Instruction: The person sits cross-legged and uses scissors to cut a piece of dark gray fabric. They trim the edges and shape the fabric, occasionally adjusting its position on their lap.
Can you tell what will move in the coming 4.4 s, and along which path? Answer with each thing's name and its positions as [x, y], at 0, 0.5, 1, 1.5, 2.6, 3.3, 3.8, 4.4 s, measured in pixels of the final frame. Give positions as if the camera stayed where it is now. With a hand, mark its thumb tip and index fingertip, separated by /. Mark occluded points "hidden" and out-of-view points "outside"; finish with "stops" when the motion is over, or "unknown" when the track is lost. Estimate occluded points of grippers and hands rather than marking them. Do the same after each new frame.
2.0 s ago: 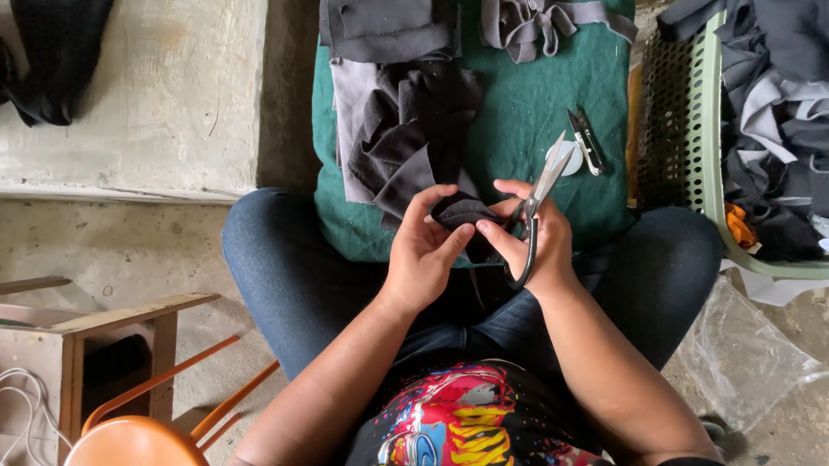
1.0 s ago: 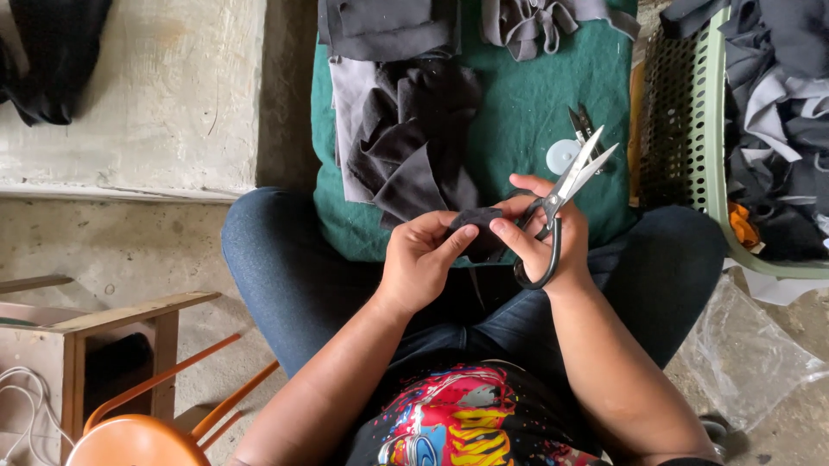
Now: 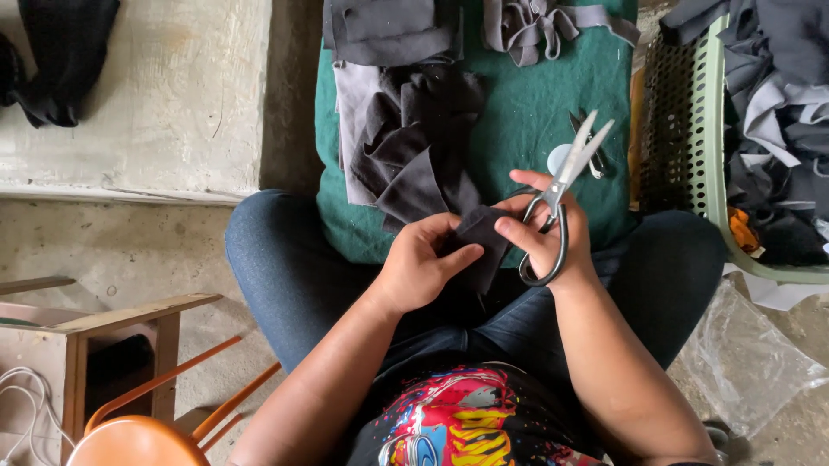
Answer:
large black-handled scissors: [554, 194] [558, 193] [558, 195] [573, 190] [531, 200] [531, 214] [544, 209] [547, 188]
small dark gray fabric piece: [478, 242] [471, 232] [469, 222] [474, 210] [445, 210] [460, 251] [470, 240] [464, 220]
left hand: [485, 250]/[479, 242] [461, 244]/[450, 216] [426, 224]/[426, 205] [453, 229]/[453, 210] [443, 217]/[443, 201] [457, 272]/[468, 261] [453, 246]/[466, 238] [450, 256]/[456, 227]
right hand: [496, 223]/[514, 174] [503, 208]/[528, 170] [499, 199]/[530, 173] [508, 189]/[545, 167] [482, 211]/[503, 181] [491, 273]/[489, 200] [488, 250]/[507, 192] [481, 214]/[509, 161]

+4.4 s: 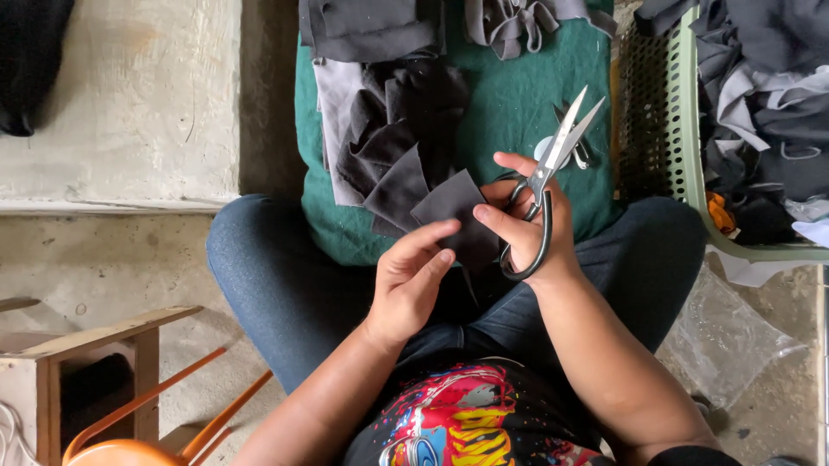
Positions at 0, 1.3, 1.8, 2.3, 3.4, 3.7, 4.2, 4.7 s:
large black-handled scissors: [539, 180] [519, 189] [518, 187] [523, 191] [466, 266] stops
small dark gray fabric piece: [459, 216] [435, 199] [431, 198] [423, 195] [412, 183] stops
left hand: [447, 253]/[451, 223] [444, 217]/[424, 188] [442, 218]/[430, 200] [448, 224]/[421, 189] [442, 206]/[404, 173] stops
right hand: [474, 209]/[500, 155] [465, 224]/[480, 175] [461, 228]/[477, 172] [464, 230]/[481, 173] [436, 286]/[436, 270] [427, 271]/[433, 250] [438, 279]/[437, 264] [440, 277]/[440, 259]

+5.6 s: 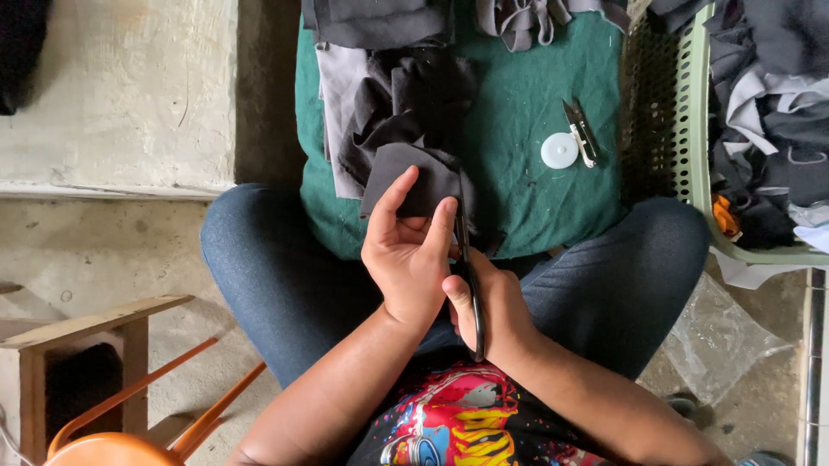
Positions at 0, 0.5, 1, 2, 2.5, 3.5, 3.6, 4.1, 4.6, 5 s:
large black-handled scissors: [465, 259] [492, 282] [570, 210] [549, 195] [503, 302] [484, 304] [485, 303] [481, 307] [485, 299] [480, 285]
small dark gray fabric piece: [414, 181] [414, 187] [471, 236] [464, 229] [402, 194] [400, 199] [401, 199] [396, 196] [406, 203] [404, 207]
left hand: [441, 204]/[404, 171] [439, 221]/[403, 174] [480, 263]/[481, 234] [478, 255]/[481, 229] [433, 213]/[402, 175] [432, 225]/[394, 184] [430, 226]/[392, 185] [421, 212]/[388, 174] [438, 235]/[400, 194] [445, 239]/[409, 199]
right hand: [440, 274]/[445, 277] [490, 312]/[454, 270] [515, 241]/[523, 189] [488, 239]/[504, 179] [487, 368]/[473, 287] [469, 359]/[455, 290] [466, 357]/[453, 289] [462, 363]/[451, 292] [461, 345]/[454, 282] [449, 332]/[454, 292]

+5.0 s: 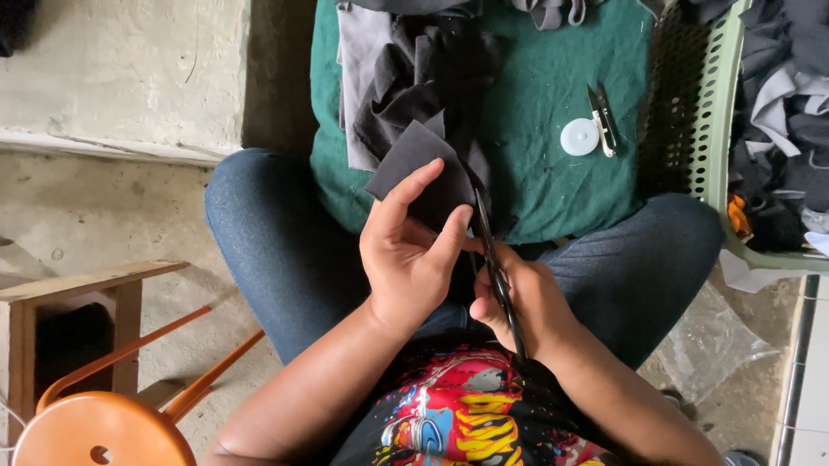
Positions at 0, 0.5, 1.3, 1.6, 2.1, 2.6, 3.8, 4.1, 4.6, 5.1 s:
large black-handled scissors: [494, 265] [491, 260] [493, 261] [494, 262] [497, 256] [497, 253] [502, 252] [504, 253] [514, 250] [564, 233]
small dark gray fabric piece: [425, 177] [424, 178] [423, 176] [425, 176] [436, 187] [437, 186] [451, 193] [453, 194] [450, 191] [470, 201]
left hand: [464, 214]/[432, 169] [459, 214]/[426, 169] [463, 212]/[431, 168] [463, 215]/[433, 168] [470, 223]/[443, 175] [473, 221]/[449, 173] [484, 239]/[465, 186] [482, 237]/[464, 186] [476, 234]/[460, 180] [460, 232]/[463, 175]
right hand: [461, 309]/[465, 272] [459, 301]/[467, 246] [455, 301]/[468, 246] [463, 319]/[471, 260] [471, 311]/[484, 286] [465, 300]/[481, 271] [476, 303]/[490, 279] [471, 292]/[494, 274] [487, 286]/[490, 249] [489, 249]/[525, 199]

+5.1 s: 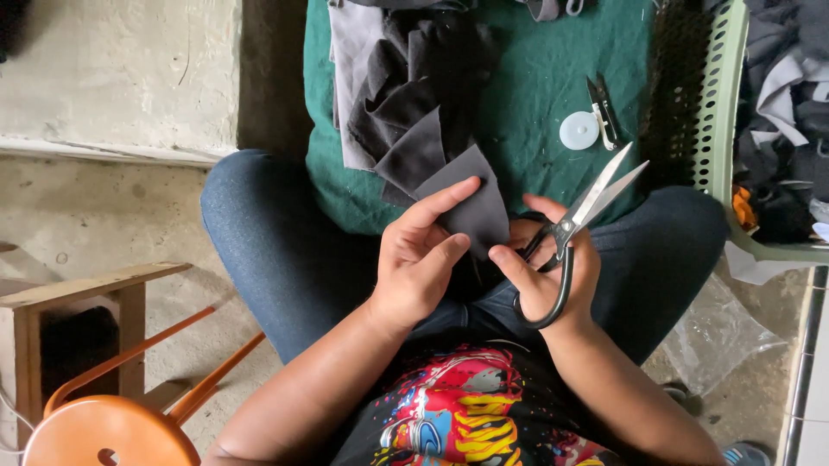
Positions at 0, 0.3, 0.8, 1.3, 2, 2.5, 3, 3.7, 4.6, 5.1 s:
large black-handled scissors: [565, 230] [576, 233] [560, 232] [601, 212] [581, 215] [613, 206] [603, 213] [604, 232] [566, 205] [568, 208]
small dark gray fabric piece: [468, 201] [466, 202] [470, 211] [501, 244] [491, 253] [492, 222] [479, 223] [496, 253] [488, 237] [488, 230]
left hand: [457, 232]/[460, 175] [466, 227]/[466, 187] [460, 220]/[469, 195] [486, 259]/[518, 255] [484, 268]/[493, 184] [466, 232]/[448, 175] [472, 234]/[469, 219] [495, 258]/[502, 247] [479, 238]/[501, 226] [481, 244]/[484, 223]
right hand: [488, 248]/[525, 197] [501, 241]/[533, 203] [483, 254]/[514, 210] [526, 244]/[556, 183] [509, 254]/[534, 191] [542, 228]/[578, 186] [532, 217]/[563, 186] [515, 253]/[554, 197] [509, 248]/[529, 188] [503, 243]/[529, 184]

